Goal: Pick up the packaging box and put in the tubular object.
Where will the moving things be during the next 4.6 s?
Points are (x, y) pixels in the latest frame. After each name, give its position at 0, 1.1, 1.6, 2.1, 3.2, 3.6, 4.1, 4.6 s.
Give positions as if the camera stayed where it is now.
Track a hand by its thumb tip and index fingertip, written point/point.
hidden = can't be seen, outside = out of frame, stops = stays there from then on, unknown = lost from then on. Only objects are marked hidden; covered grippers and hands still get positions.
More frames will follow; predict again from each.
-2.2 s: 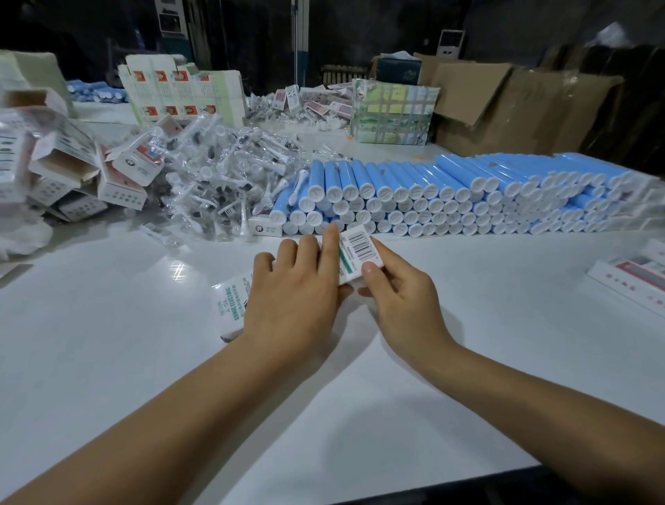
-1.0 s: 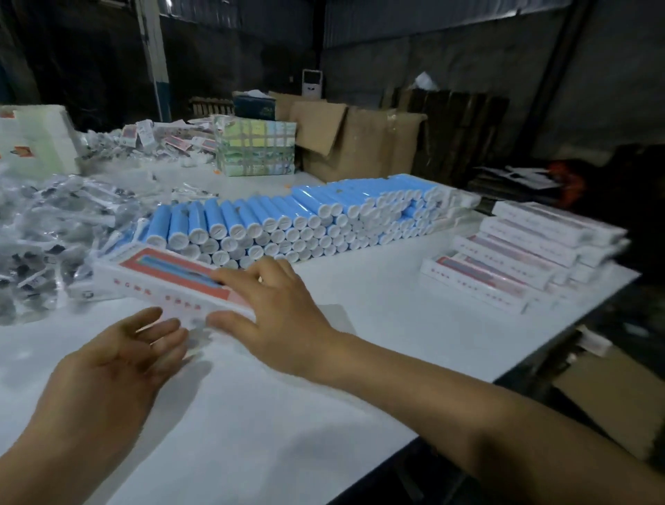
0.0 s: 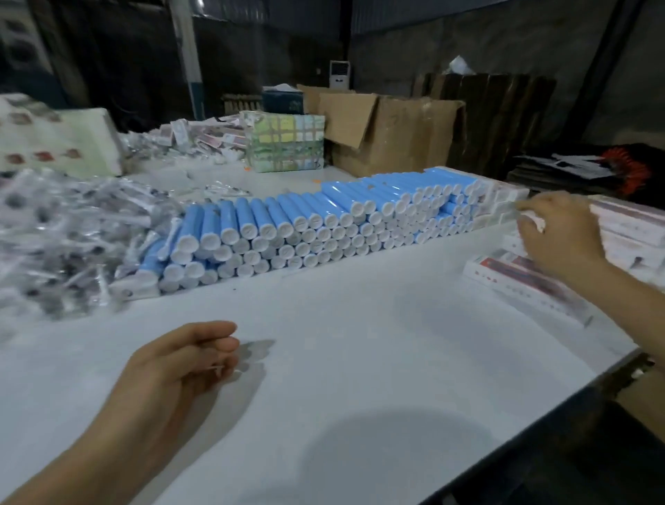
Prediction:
white and red toothbrush box: hidden outside hidden hidden (204, 371) (205, 370) (206, 372) (193, 361)
blue tubular toothbrush handle: hidden hidden hidden hidden (344, 197) (338, 194) (336, 195) (319, 228)

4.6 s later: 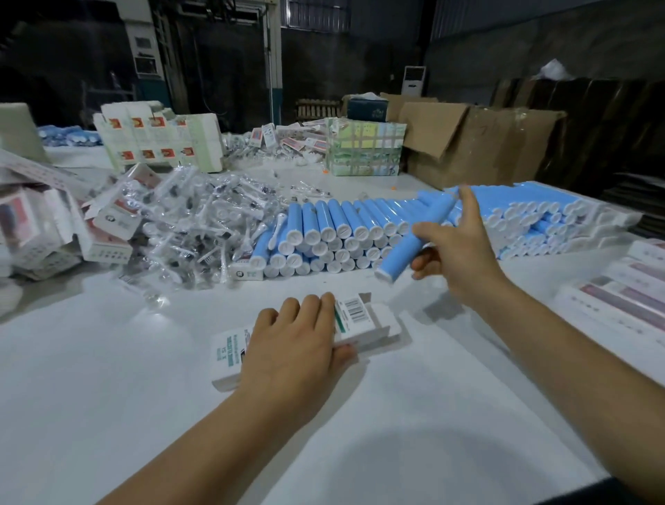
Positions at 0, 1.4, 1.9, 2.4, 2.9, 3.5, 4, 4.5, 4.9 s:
white and red toothbrush box: (298, 339) (296, 343) (290, 335) (293, 334) (295, 328) (286, 328) (291, 334) (287, 326) (302, 329)
white brush head in clear wrapper: hidden (216, 235) (359, 224) (368, 298) hidden hidden hidden hidden hidden
left hand: (356, 339)/(326, 287) (334, 339)/(311, 298) (342, 332)/(316, 285) (348, 334)/(311, 297) (346, 324)/(309, 282) (336, 325)/(301, 287) (348, 335)/(310, 292) (348, 320)/(308, 274) (353, 334)/(321, 283)
right hand: (412, 227)/(458, 179) (221, 233)/(216, 227) (384, 215)/(381, 217) (372, 293)/(368, 291) (395, 263)/(372, 267) (362, 307)/(354, 328) (355, 303)/(352, 303) (397, 265)/(402, 246) (355, 300)/(350, 283)

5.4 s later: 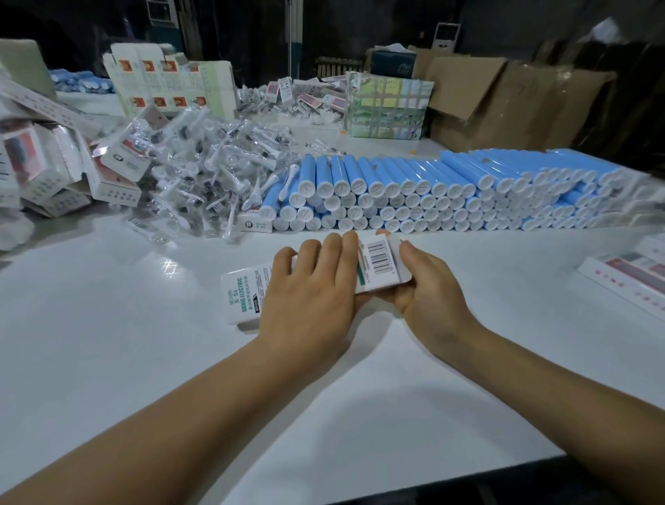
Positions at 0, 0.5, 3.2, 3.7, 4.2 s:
white and red toothbrush box: (315, 279) (317, 282) outside outside hidden
right hand: (390, 238)/(358, 245) (394, 247)/(385, 221) outside outside/(650, 183) (373, 299)/(362, 303)

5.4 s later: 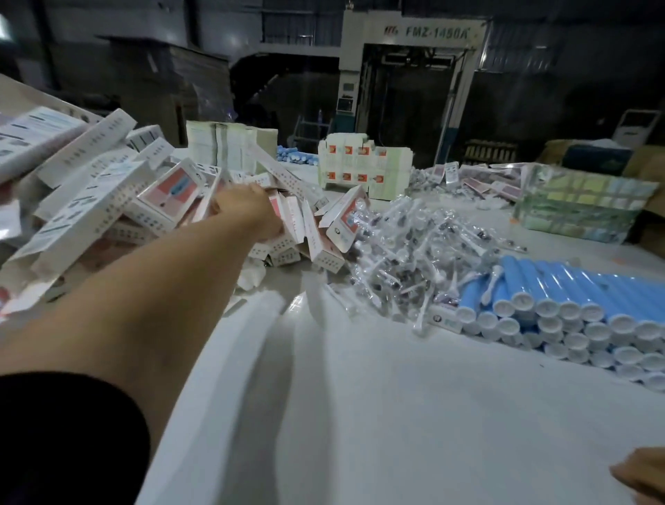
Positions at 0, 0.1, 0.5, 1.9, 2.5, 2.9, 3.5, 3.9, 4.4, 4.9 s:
white and red toothbrush box: hidden hidden hidden (551, 466) (557, 458) (546, 434) (541, 436) (532, 449) (517, 430) (529, 436)
white brush head in clear wrapper: hidden hidden hidden hidden hidden hidden hidden hidden (461, 233) (581, 268)

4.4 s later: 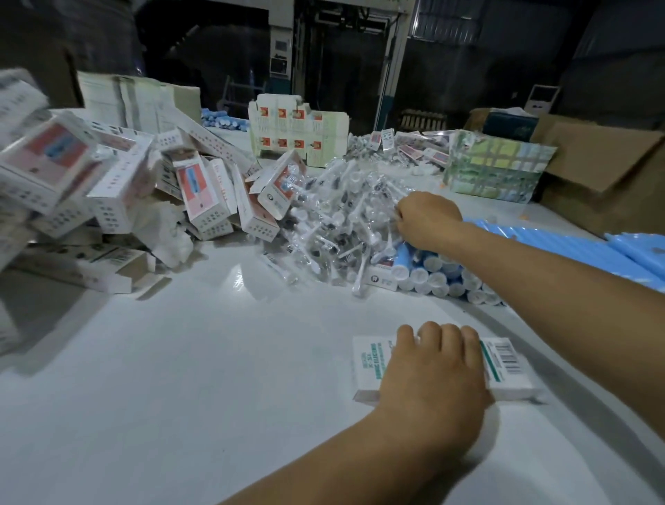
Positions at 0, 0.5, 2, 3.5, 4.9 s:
white and red toothbrush box: (442, 369) (439, 366) (434, 349) (471, 367) (468, 380)
white brush head in clear wrapper: (395, 195) (495, 219) hidden hidden hidden
left hand: (477, 372)/(462, 313) (498, 382)/(474, 307) (491, 356)/(450, 285) (530, 382)/(477, 312) (532, 408)/(492, 333)
right hand: (410, 220)/(412, 228) (528, 225)/(512, 217) (557, 361)/(557, 339) (577, 341)/(535, 328) (568, 363)/(548, 331)

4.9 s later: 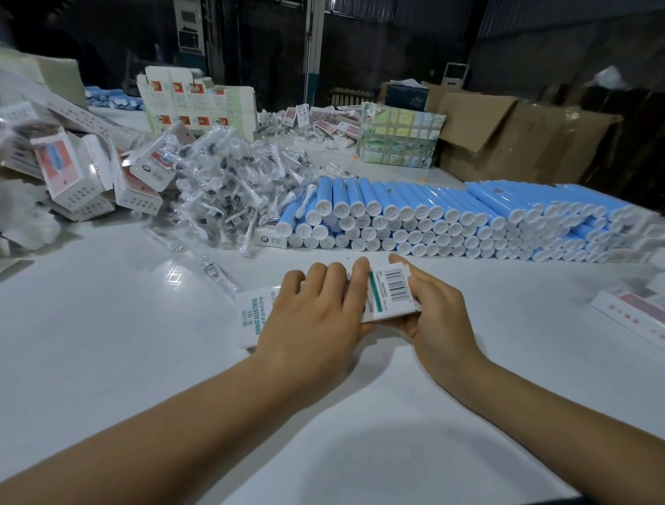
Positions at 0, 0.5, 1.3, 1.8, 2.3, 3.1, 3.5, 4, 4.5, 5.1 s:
white and red toothbrush box: (326, 304) (317, 295) (314, 301) (314, 305) (326, 255) (506, 228) outside outside hidden hidden
left hand: (367, 313)/(343, 262) (358, 305)/(331, 251) (360, 314)/(325, 254) (365, 312)/(330, 257) (335, 210)/(348, 214) (335, 267)/(347, 263) unknown
right hand: (404, 278)/(386, 255) (388, 277)/(368, 266) (387, 278)/(366, 275) (375, 285)/(367, 261) (378, 281)/(377, 237) (524, 253)/(530, 224) outside outside (363, 313)/(357, 318) (366, 320)/(353, 320)

